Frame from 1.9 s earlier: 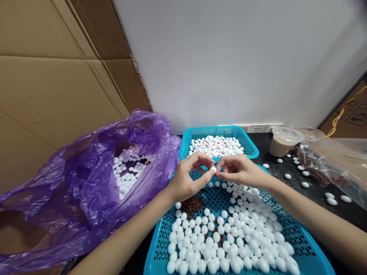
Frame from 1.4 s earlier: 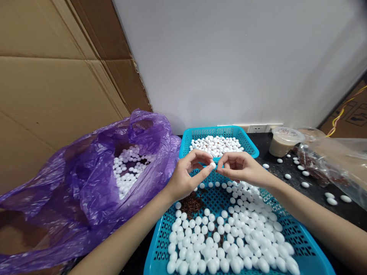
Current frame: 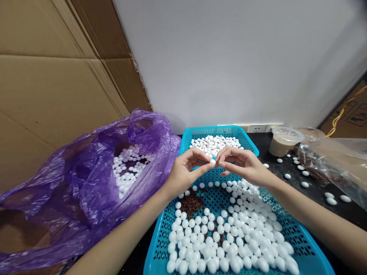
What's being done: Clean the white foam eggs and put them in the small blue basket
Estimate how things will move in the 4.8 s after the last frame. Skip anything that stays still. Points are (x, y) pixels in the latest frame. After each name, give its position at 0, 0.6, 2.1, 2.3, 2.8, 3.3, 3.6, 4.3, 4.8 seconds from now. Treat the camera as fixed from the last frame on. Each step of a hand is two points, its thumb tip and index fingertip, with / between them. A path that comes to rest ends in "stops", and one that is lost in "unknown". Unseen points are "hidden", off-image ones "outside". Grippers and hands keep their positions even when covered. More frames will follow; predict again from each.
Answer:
left hand: (213, 166)/(207, 162) (214, 167)/(206, 164) (212, 165)/(211, 159) (211, 165)/(210, 157) (212, 165)/(209, 158) (214, 169)/(211, 159) (200, 161)/(205, 153) stops
right hand: (223, 166)/(221, 165) (222, 167)/(221, 166) (221, 165)/(221, 165) (220, 166)/(220, 163) (220, 166)/(220, 161) (220, 168)/(222, 159) (220, 166)/(218, 165) (222, 163)/(214, 165) (222, 162)/(213, 165)

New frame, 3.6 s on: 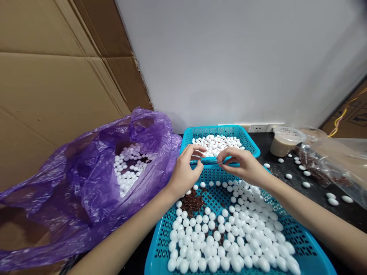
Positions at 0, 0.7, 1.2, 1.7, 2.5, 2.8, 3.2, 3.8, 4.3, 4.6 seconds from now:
white foam egg: (225, 184) (225, 184) (225, 184) (225, 184) (225, 184) (225, 184) (222, 186) (221, 154) stops
left hand: (201, 160)/(206, 152) (200, 161)/(206, 151) (200, 162)/(206, 151) (200, 161)/(206, 152) (202, 160)/(206, 154) (202, 160)/(206, 155) (201, 159)/(205, 154) (201, 158)/(205, 154) (206, 163)/(209, 161) (210, 189)/(210, 191)
right hand: (222, 165)/(219, 164) (223, 162)/(215, 164) (223, 162)/(214, 164) (222, 158)/(217, 156) (232, 146)/(231, 140) (226, 153)/(228, 155) (225, 186)/(222, 185) (224, 155)/(222, 154) stops

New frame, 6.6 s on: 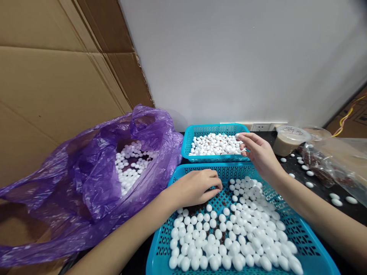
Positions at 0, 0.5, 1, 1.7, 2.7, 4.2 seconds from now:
white foam egg: (237, 137) (237, 137) (230, 143) (222, 160) (222, 167) (222, 169)
left hand: (219, 191)/(221, 191) (220, 191)/(220, 193) (222, 182)/(224, 180) (220, 170)/(219, 168) (221, 175)/(223, 162) (222, 174)/(224, 166)
right hand: (239, 137)/(238, 137) (239, 137)/(237, 137) (233, 143)/(231, 144) (226, 159)/(220, 159) (226, 165)/(220, 170) (224, 168)/(221, 171)

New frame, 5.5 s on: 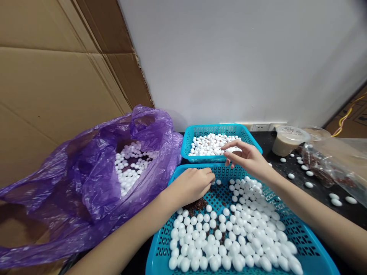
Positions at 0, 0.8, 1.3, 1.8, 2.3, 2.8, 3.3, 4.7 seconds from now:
white foam egg: (213, 182) (212, 189) (212, 195) (210, 193) (206, 201) (216, 189) (218, 179) (206, 159)
left hand: (209, 182)/(212, 184) (211, 192)/(211, 190) (212, 198)/(212, 195) (210, 197)/(212, 194) (208, 204)/(205, 203) (216, 193)/(222, 192) (218, 180)/(223, 179) (208, 159)/(209, 158)
right hand: (225, 154)/(223, 151) (232, 189)/(228, 193) (234, 204)/(236, 200) (234, 199)/(229, 196) (229, 198)/(218, 196) (232, 195)/(223, 200) (233, 193)/(228, 199) (224, 191)/(222, 194)

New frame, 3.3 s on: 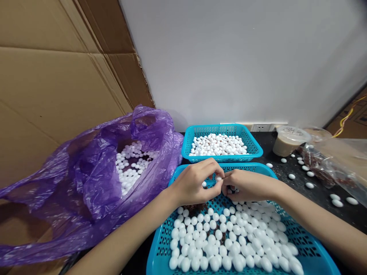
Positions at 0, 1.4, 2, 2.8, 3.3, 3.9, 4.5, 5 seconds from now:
white foam egg: (218, 179) (207, 159) (211, 156) (216, 158) (219, 161) (220, 165) stops
left hand: (219, 180)/(224, 179) (209, 159)/(210, 158) (212, 159)/(214, 155) (216, 160)/(216, 155) (218, 165)/(217, 158) (219, 169)/(215, 162) (220, 171)/(213, 166) (221, 169)/(210, 166)
right hand: (233, 193)/(229, 199) (225, 191)/(222, 194) (223, 165)/(217, 161) (228, 162)/(228, 161) (227, 164)/(226, 163) (227, 166)/(226, 166) stops

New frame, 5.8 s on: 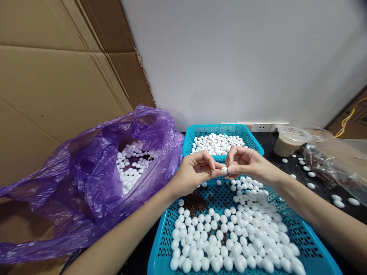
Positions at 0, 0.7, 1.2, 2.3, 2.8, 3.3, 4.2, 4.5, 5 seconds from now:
white foam egg: (224, 170) (221, 162) hidden hidden hidden hidden hidden hidden hidden
left hand: (224, 173)/(212, 170) (221, 166)/(212, 162) (203, 152)/(202, 149) (203, 183)/(205, 186) (209, 186)/(210, 189) (211, 187)/(214, 189) stops
right hand: (229, 171)/(231, 165) (231, 157)/(232, 157) (230, 152)/(232, 153) (229, 185)/(220, 181) (228, 185)/(220, 189) (229, 186)/(220, 189) (231, 188)/(224, 193) (230, 190)/(226, 193) (230, 190)/(229, 193)

